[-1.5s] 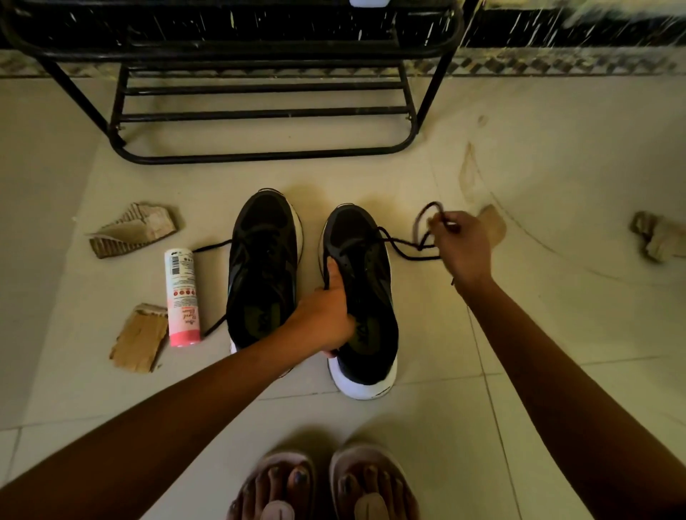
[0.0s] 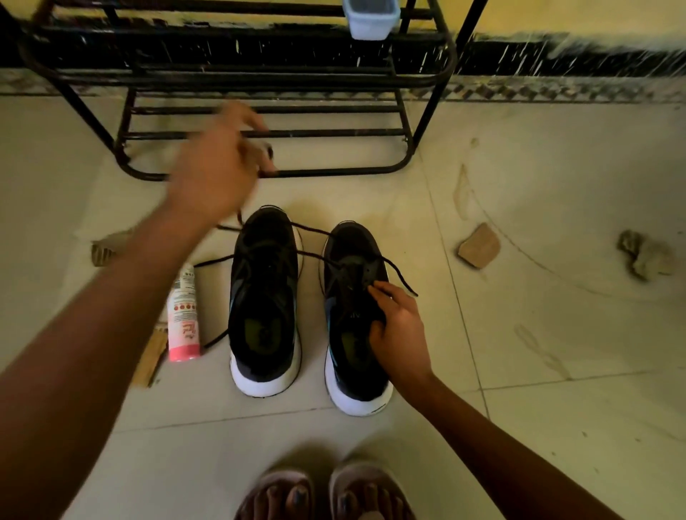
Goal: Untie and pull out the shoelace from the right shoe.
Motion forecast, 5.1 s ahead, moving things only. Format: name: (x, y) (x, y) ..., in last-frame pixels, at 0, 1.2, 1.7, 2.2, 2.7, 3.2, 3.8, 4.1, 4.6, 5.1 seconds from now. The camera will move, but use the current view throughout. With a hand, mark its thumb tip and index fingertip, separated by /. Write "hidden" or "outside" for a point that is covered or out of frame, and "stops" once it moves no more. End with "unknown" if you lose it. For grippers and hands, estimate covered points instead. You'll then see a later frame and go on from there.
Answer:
black shoelace: (298, 234) (375, 217) (355, 204) (318, 220) (309, 228) (318, 228) (393, 256) (460, 252) (451, 283) (442, 300)
left hand: (248, 140)/(261, 118) (365, 205)/(381, 195) (325, 139)/(345, 105) (237, 167)/(253, 183) (167, 163)/(166, 166) (192, 184)/(207, 181) (375, 247)/(395, 242) (352, 275)/(360, 263) (360, 301)/(357, 273) (352, 317)/(341, 259)
right hand: (383, 317)/(371, 282) (365, 236)/(360, 199) (353, 250)/(338, 268) (406, 258)/(397, 274) (429, 273)/(415, 287) (471, 276)/(459, 269) (373, 259)/(373, 244) (463, 248)/(463, 239) (439, 315)/(449, 295) (448, 291)/(449, 296)

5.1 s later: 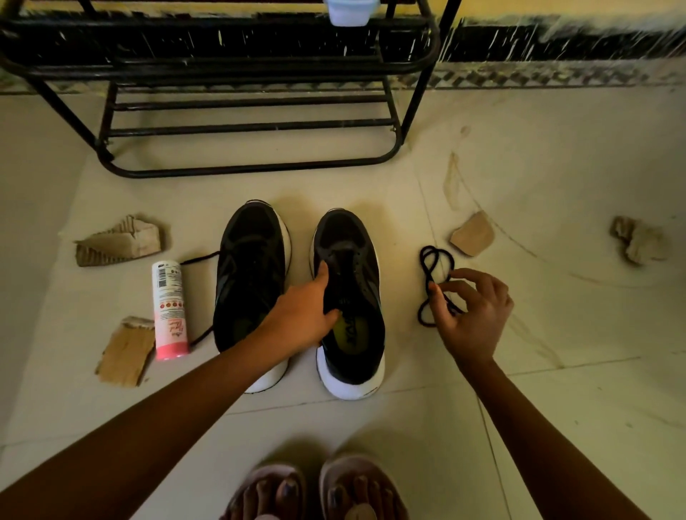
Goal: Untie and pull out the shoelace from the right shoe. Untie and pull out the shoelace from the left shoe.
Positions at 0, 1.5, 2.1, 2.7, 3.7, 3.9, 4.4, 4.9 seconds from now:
black shoelace: (242, 259) (243, 272) (242, 277) (251, 269) (243, 276) (240, 274) (229, 276) (213, 275)
black sneaker with white sole: (348, 303) (339, 290) stops
black sneaker with white sole: (252, 292) (252, 292) (252, 292) (248, 298) (248, 299) (249, 298) (248, 306) (250, 307)
left hand: (340, 310)/(327, 253) (237, 281)/(234, 273) (240, 280)/(238, 275) (233, 300)/(232, 273) (234, 276)/(235, 280) (232, 271)/(234, 274) (238, 285)/(225, 279) (196, 258)/(184, 263)
right hand: (435, 282)/(438, 287) (262, 286)/(265, 270) (249, 284)/(253, 284) (284, 248)/(274, 246) (255, 308)/(268, 291) (261, 309)/(270, 290) (267, 312)/(275, 291) (264, 319)/(273, 297)

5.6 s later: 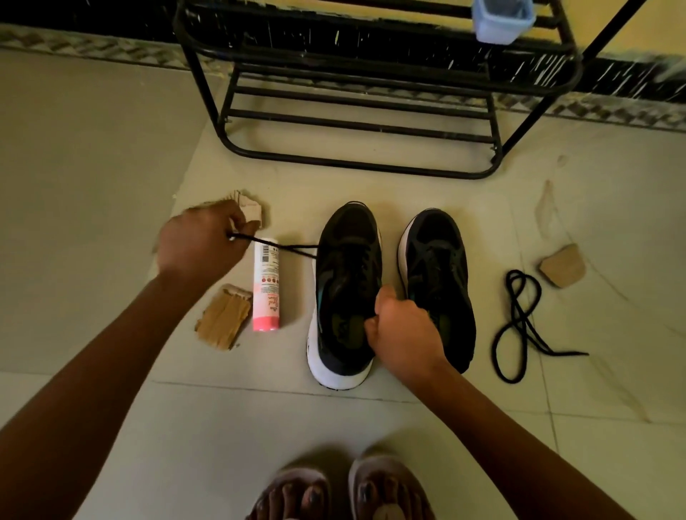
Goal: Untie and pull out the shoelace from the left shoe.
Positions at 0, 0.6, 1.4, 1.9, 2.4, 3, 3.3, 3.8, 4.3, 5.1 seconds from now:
black shoelace: (300, 250) (349, 273) (373, 275) (394, 270) (382, 269) (359, 277) (360, 273) (346, 264) (336, 265) (356, 271)
black sneaker with white sole: (346, 296) (346, 295) (357, 299) (360, 299) (361, 299) (359, 299) (357, 299) stops
left hand: (251, 220)/(239, 222) (345, 306)/(339, 267) (336, 305)/(339, 276) (338, 306)/(340, 275) (355, 298)/(340, 287) (359, 269)/(357, 274) (356, 269)/(356, 271) (344, 251)/(346, 245) (316, 261)/(335, 236) (343, 292)/(321, 274)
right hand: (369, 309)/(377, 303) (355, 284)/(353, 277) (384, 278)/(394, 254) (427, 230)/(425, 233) (416, 283)/(407, 255) (369, 311)/(376, 285) (372, 313)/(375, 289) (367, 308)/(365, 285) (369, 309)/(367, 290) (375, 282)/(374, 274)

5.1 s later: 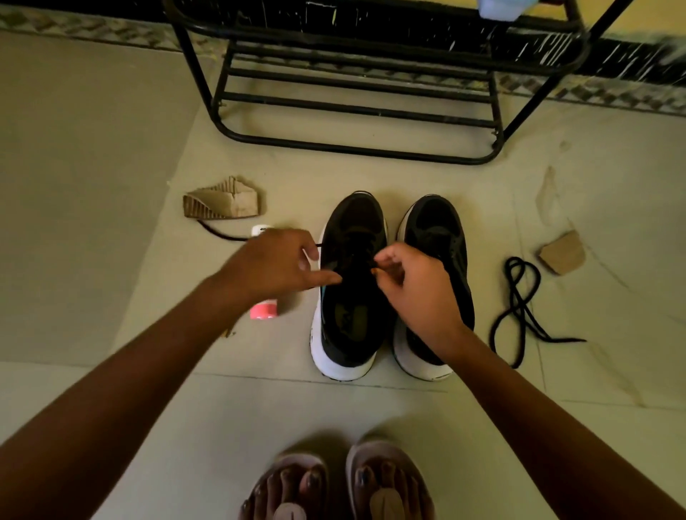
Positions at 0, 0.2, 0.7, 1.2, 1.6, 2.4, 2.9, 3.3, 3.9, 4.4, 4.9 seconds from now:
black shoelace: (354, 257) (354, 253) (355, 254) (370, 248) (393, 247) (356, 248) (346, 246) (317, 238) (277, 227) (332, 238) (327, 244)
left hand: (341, 279)/(319, 261) (350, 305)/(319, 282) (335, 303)/(312, 246) (331, 307)/(312, 246) (339, 306)/(321, 253) (346, 252)/(342, 254) (338, 238)/(335, 228) (296, 216)/(301, 195) (200, 180)/(214, 161) (360, 281)/(342, 264) (333, 302)/(334, 257)
right hand: (373, 269)/(373, 261) (366, 266)/(371, 251) (378, 251)/(386, 239) (448, 220)/(439, 205) (525, 172)/(508, 183) (364, 288)/(370, 268) (367, 289)/(372, 283) (373, 288)/(377, 292) (374, 283)/(379, 292) (381, 252)/(378, 244) (377, 247)/(386, 237)

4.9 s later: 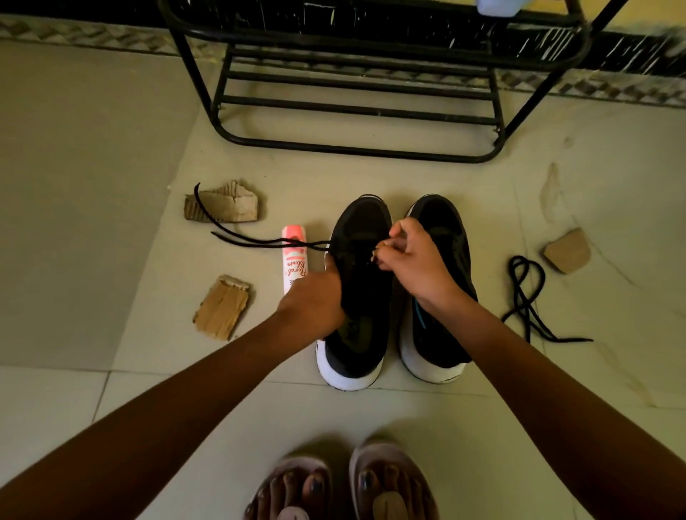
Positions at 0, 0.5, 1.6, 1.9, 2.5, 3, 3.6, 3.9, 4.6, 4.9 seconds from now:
black shoelace: (327, 246) (342, 260) (357, 255) (362, 251) (360, 249) (361, 248) (340, 250) (323, 244) (308, 237) (293, 232)
left hand: (334, 304)/(335, 259) (333, 314)/(335, 285) (352, 252)/(349, 251) (358, 252)/(352, 252) (351, 246)/(351, 243) (355, 241)/(357, 236) (337, 238)/(333, 226) (330, 225)/(323, 213) (308, 205)/(277, 199) (279, 185)/(254, 175)
right hand: (377, 248)/(386, 238) (403, 262)/(392, 237) (366, 308)/(381, 279) (371, 294)/(383, 283) (371, 288)/(378, 287) (376, 287)/(381, 292) (381, 285)/(382, 294) (385, 283)/(386, 295) (388, 285)/(394, 299) (389, 284)/(395, 299)

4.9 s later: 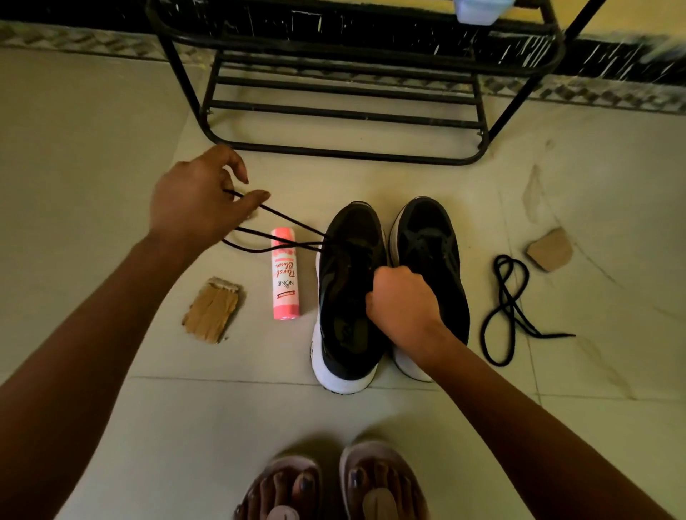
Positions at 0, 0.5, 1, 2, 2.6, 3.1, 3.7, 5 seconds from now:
black shoelace: (281, 233) (302, 246) (301, 245) (356, 249) (387, 244) (338, 248) (353, 247) (296, 213)
left hand: (266, 187)/(241, 177) (363, 294)/(333, 275) (324, 310)/(323, 255) (324, 312)/(325, 260) (320, 320)/(326, 261) (344, 256)/(336, 260) (346, 239)/(348, 234) (263, 149)/(269, 124)
right hand: (376, 284)/(382, 298) (370, 255)/(369, 245) (372, 246)/(369, 253) (427, 205)/(435, 200) (537, 154)/(541, 157) (353, 303)/(371, 278) (367, 284)/(369, 267) (366, 286)/(367, 274)

